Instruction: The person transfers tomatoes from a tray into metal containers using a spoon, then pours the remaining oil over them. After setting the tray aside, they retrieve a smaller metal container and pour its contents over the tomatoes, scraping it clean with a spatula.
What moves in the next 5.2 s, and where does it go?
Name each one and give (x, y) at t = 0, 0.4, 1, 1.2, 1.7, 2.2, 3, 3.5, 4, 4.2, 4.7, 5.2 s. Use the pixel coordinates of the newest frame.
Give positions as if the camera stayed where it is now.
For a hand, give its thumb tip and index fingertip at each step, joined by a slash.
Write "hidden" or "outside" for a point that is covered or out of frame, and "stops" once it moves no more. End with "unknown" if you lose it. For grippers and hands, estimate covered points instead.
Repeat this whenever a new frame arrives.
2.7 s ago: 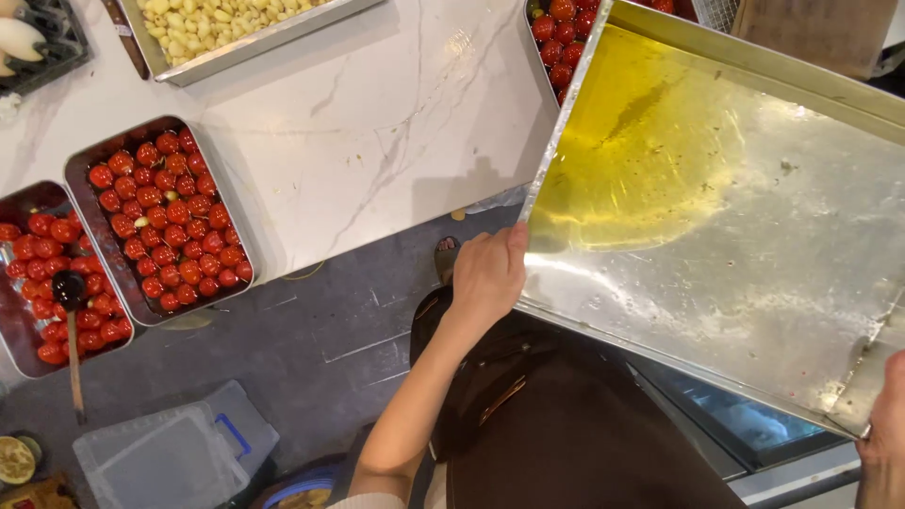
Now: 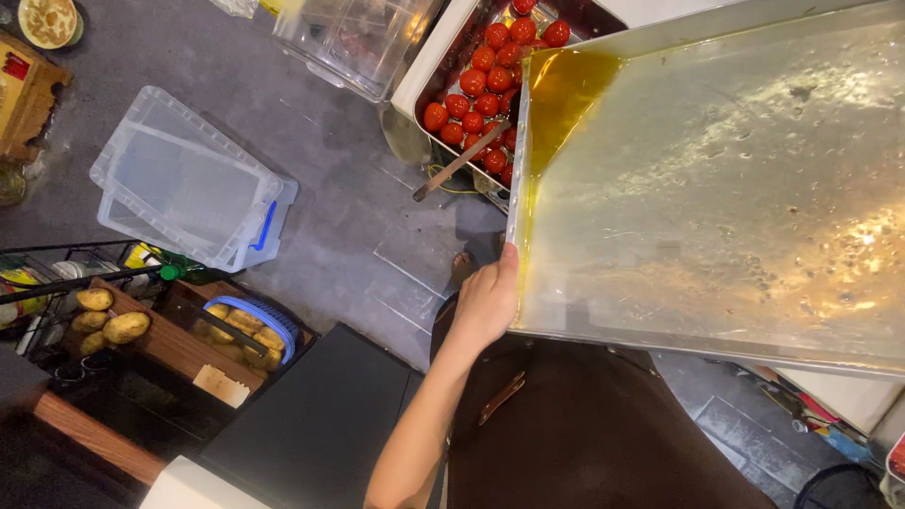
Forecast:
large metal baking tray: (728, 191) (723, 171) (693, 69) (677, 45) (662, 19) outside outside outside outside outside outside outside
long-handled dark spoon: (468, 156) (468, 156) (468, 156) (468, 156) (468, 156) (468, 156) (468, 156) (468, 156) (318, 29) outside outside outside
left hand: (507, 245)/(518, 278) (513, 246)/(525, 281) (491, 202)/(525, 210) (492, 194)/(525, 201) (491, 177)/(517, 177) (499, 162)/(531, 154) (437, 72)/(455, 66) (305, 80)/(282, 48) (309, 78)/(301, 71) (278, 56)/(272, 47) outside outside

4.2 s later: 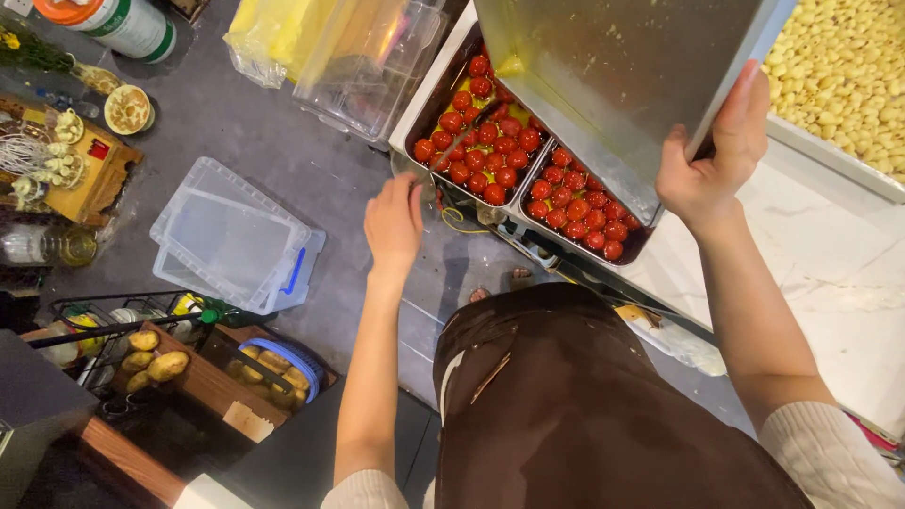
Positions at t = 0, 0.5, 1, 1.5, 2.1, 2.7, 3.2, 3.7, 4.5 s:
large metal baking tray: (629, 78) (601, 78) (608, 82) (629, 88) (636, 93) (614, 102) (692, 124) (694, 136) (681, 136)
long-handled dark spoon: (460, 139) (427, 32) (462, 79) (482, 83) (458, 93) (447, 125) (462, 160) (471, 161) (450, 199)
left hand: (418, 188)/(413, 180) (365, 91)/(374, 63) (435, 92)/(440, 78) (432, 99)/(441, 85) (399, 120)/(411, 103) (396, 151)/(404, 135) (405, 176)/(413, 164) (418, 180)/(432, 164) (388, 179)/(397, 172)
right hand: (688, 125)/(754, 52) (680, 138)/(725, 79) (691, 148)/(751, 89) (718, 142)/(790, 77) (738, 135)/(823, 68) (715, 157)/(789, 108) (782, 174)/(880, 118) (789, 185)/(903, 140) (770, 181)/(883, 125)

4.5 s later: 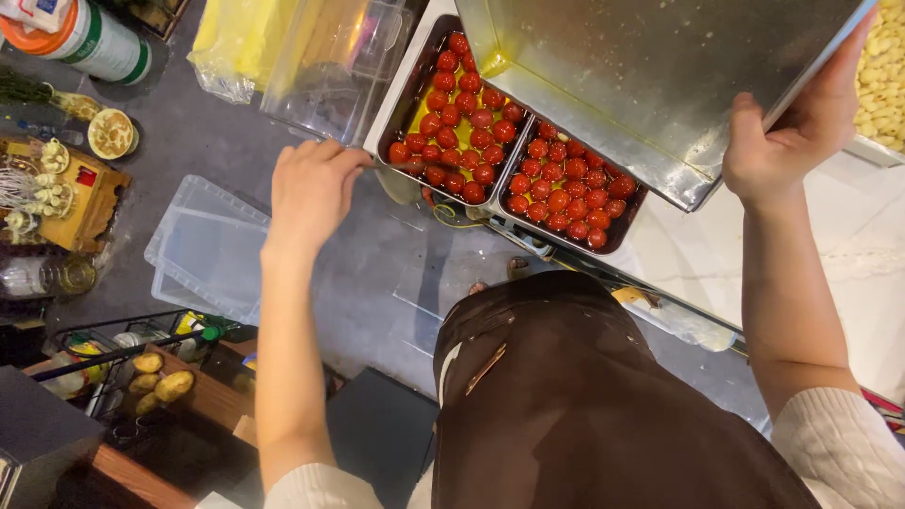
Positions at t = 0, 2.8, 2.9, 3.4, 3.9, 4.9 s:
large metal baking tray: (651, 73) (812, 174) (805, 174) (804, 161) (831, 133) (822, 114)
long-handled dark spoon: (410, 177) (567, 107) (575, 102) (593, 71) (632, 56) (594, 107)
left hand: (354, 166)/(363, 158) (498, 132)/(508, 119) (504, 122)/(520, 108) (513, 98)/(541, 75) (538, 89)/(571, 60) (543, 139)/(556, 116)
right hand: (751, 106)/(863, 24) outside outside outside outside outside

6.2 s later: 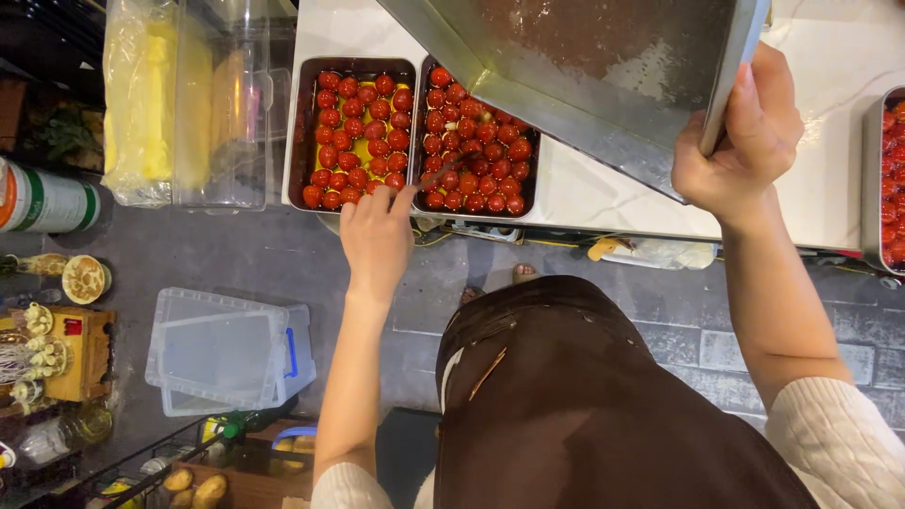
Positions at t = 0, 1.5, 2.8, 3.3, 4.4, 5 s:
large metal baking tray: (587, 68) (552, 52) (570, 73) (565, 73) (551, 71) (537, 63)
long-handled dark spoon: (441, 171) (531, 141) (466, 126) (455, 153) (470, 151) (482, 151)
left hand: (402, 209)/(413, 187) (478, 169)/(489, 152) (433, 178)/(440, 152) (420, 212)/(423, 188) (443, 208)/(444, 182) (453, 197)/(458, 172)
right hand: (708, 112)/(738, 60) (703, 89)/(701, 40) (715, 82)/(732, 31) (722, 88)/(734, 32) (714, 89)/(713, 47) (707, 85)/(708, 40)

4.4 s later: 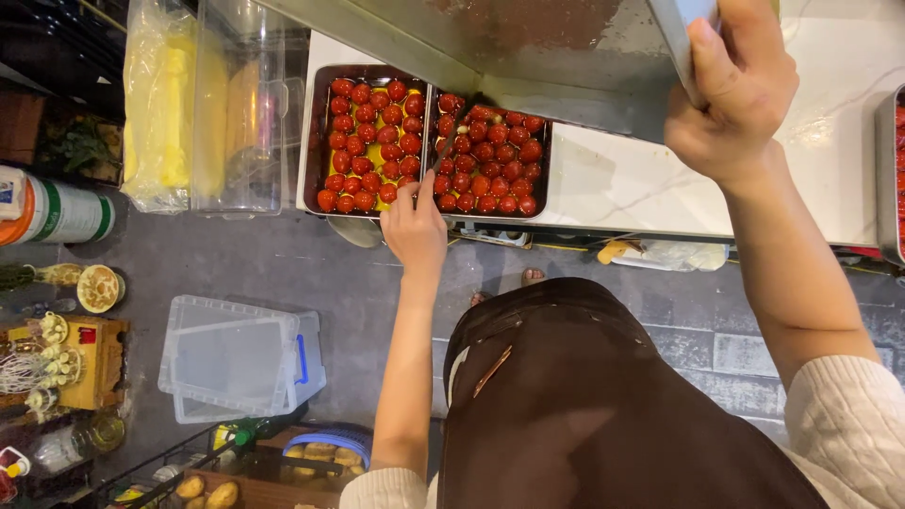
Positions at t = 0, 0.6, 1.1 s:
large metal baking tray: (523, 51) (509, 43) (556, 39)
long-handled dark spoon: (451, 137) (464, 136) (431, 128)
left hand: (427, 197)/(426, 171) (437, 186)/(440, 160) (407, 189)/(403, 165)
right hand: (696, 63)/(690, 19) (689, 58)/(685, 11) (716, 47)/outside

